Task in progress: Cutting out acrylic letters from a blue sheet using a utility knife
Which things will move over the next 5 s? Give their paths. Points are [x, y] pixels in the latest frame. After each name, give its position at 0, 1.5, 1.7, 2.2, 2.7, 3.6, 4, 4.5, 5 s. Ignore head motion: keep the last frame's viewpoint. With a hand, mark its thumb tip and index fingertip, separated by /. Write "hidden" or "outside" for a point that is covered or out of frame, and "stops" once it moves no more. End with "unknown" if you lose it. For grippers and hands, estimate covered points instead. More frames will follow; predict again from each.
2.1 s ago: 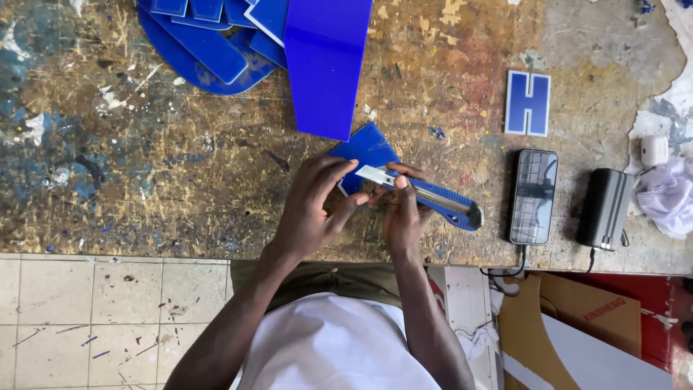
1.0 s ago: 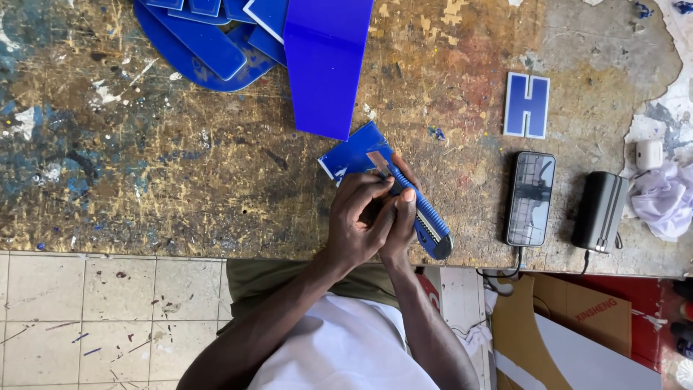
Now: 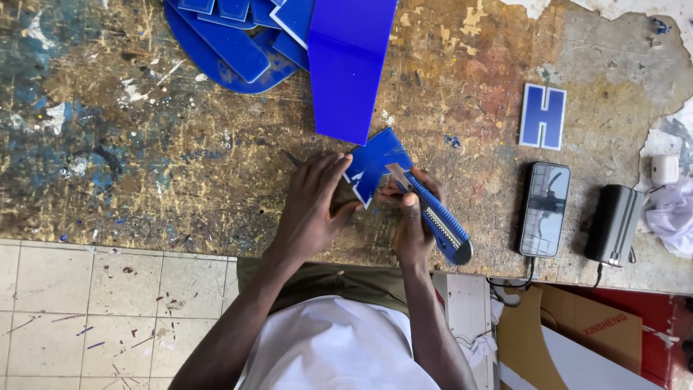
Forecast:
blue utility knife: [433, 217] [415, 209] [414, 209] [411, 210] [410, 211] [410, 215] [420, 218] [420, 201] [427, 204]
blue acrylic letter K: [375, 165] [386, 150] [386, 150] [387, 149] [385, 148] [386, 148] [385, 150] [387, 141] [390, 140]
left hand: [360, 204]/[351, 157] [371, 183]/[366, 160] [371, 183]/[366, 160] [369, 183]/[375, 161] [368, 182]/[374, 160] [368, 184]/[374, 160] [368, 183]/[374, 160] [397, 176]/[384, 158] [396, 177]/[386, 160]
right hand: [420, 195]/[420, 172] [389, 182]/[395, 166] [389, 182]/[396, 165] [388, 183]/[392, 165] [386, 185]/[389, 167] [385, 188]/[387, 171] [394, 191]/[398, 176] [397, 172]/[404, 159] [401, 176]/[409, 162]

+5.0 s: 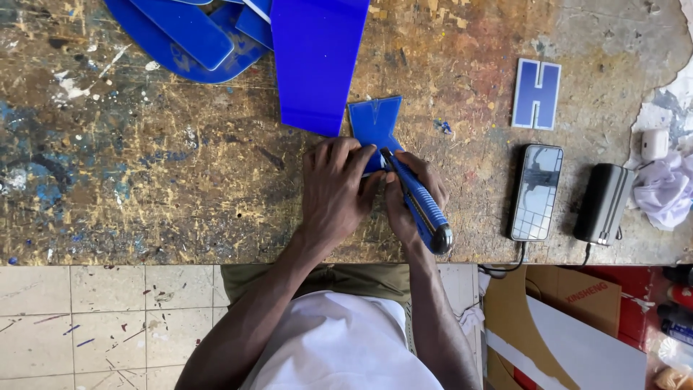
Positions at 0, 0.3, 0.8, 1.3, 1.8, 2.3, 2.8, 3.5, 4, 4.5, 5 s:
left hand: [383, 171]/[372, 153] [382, 171]/[372, 151] [380, 182]/[385, 171] [373, 172]/[376, 155] [373, 173]/[375, 155] [374, 172]/[376, 143] [374, 172]/[377, 144] [377, 172]/[384, 146] [376, 172]/[382, 145] [375, 171]/[377, 153] [374, 170]/[377, 153]

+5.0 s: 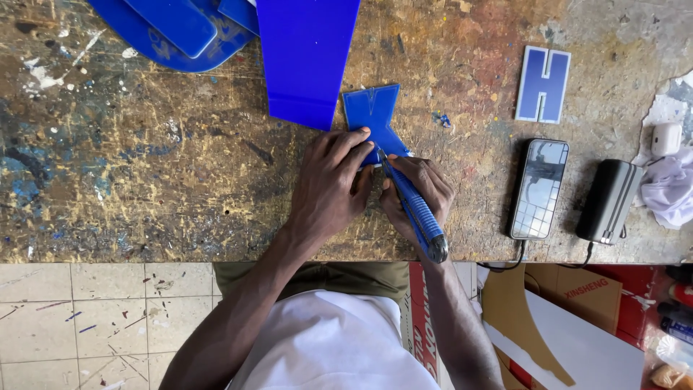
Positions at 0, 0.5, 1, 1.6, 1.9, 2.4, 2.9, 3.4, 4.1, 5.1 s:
blue utility knife: [416, 207] [443, 206] [439, 191] [447, 201] [441, 205] [429, 202] [419, 214] [414, 212] [407, 214] [428, 199]
left hand: [369, 167]/[372, 149] [372, 166]/[375, 149] [382, 165]/[373, 156] [366, 155]/[367, 161] [362, 156]/[365, 161] [354, 133]/[362, 137] [362, 153]/[370, 149] [361, 153]/[374, 152] [353, 152]/[377, 149] [337, 212]/[338, 208]
right hand: [387, 176]/[386, 159] [412, 177]/[415, 161] [407, 162]/[420, 141] [423, 173]/[433, 149] [414, 177]/[423, 151] [399, 174]/[408, 153] [398, 200]/[390, 172] [403, 197]/[386, 174] [393, 201]/[377, 173] [419, 201]/[400, 171]

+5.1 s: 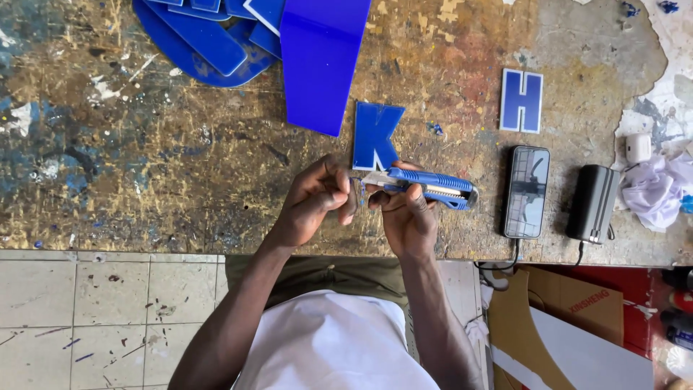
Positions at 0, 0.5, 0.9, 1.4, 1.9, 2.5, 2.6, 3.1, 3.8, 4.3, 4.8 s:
blue utility knife: [424, 187] [422, 196] [419, 224] [461, 200] [471, 198] [447, 200] [440, 196] [401, 199] [406, 200] [401, 202] [414, 201]
blue acrylic letter K: [376, 138] [376, 138] [376, 138] [376, 138] [377, 127] [381, 135] [381, 135] [380, 146] [381, 151] [371, 152] [384, 159]
left hand: [345, 195]/[347, 192] [345, 195]/[342, 202] [322, 170]/[311, 193] [417, 163]/[421, 139] [407, 168]/[411, 163] [394, 148]/[395, 150] [387, 137]/[392, 137] [397, 119]/[406, 122] [369, 77]/[370, 82] [376, 58]/[380, 61] [417, 115]/[427, 107]
right hand: [417, 189]/[399, 165] [421, 204]/[403, 178] [383, 226]/[396, 208] [438, 173]/[453, 163] [451, 169]/[467, 160] [430, 178]/[448, 157] [423, 179]/[443, 157] [384, 186]/[389, 159] [396, 186]/[402, 161] [394, 193]/[395, 164] [396, 186]/[403, 158]

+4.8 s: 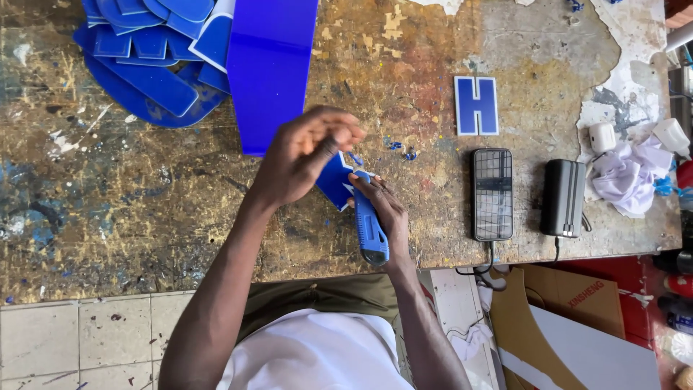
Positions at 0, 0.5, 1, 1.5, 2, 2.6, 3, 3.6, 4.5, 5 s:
blue utility knife: [369, 218] [370, 217] [370, 219] [370, 216] [369, 218] [368, 219] [369, 218] [375, 219] [375, 175] [373, 177]
left hand: [349, 137]/[360, 128] [327, 153]/[334, 146] [325, 161]/[336, 161] [330, 140]/[327, 145] [331, 140]/[330, 147] [328, 134]/[323, 142] [332, 148]/[328, 148] [325, 162]/[336, 157] [324, 160]/[328, 155] [321, 159]/[328, 151]
right hand: [351, 204]/[353, 177] [352, 204]/[353, 174] [353, 203]/[352, 174] [352, 202]/[353, 172] [352, 203]/[353, 174] [350, 203]/[351, 176] [350, 202]/[351, 177] [350, 204]/[359, 175] [345, 157]/[352, 143] [347, 158]/[351, 144]

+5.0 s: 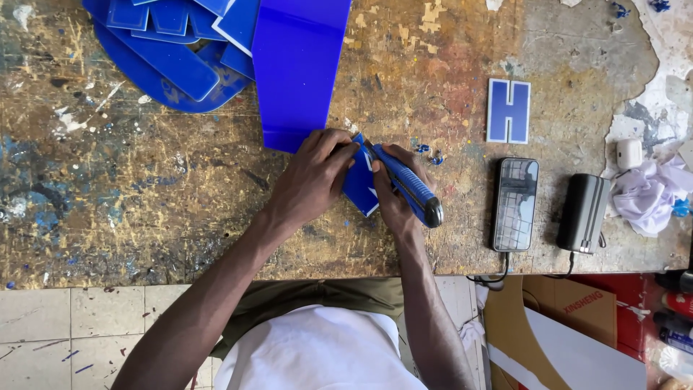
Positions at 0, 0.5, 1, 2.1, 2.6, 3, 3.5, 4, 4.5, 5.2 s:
blue utility knife: [405, 184] [434, 153] [456, 139] stops
right hand: [377, 160]/[383, 146] [434, 116]/[449, 110] [381, 165]/[377, 158] [385, 160]/[375, 166] [385, 165]/[374, 171] [387, 166]/[374, 172] [387, 169]/[374, 174] [383, 173]/[371, 181] stops

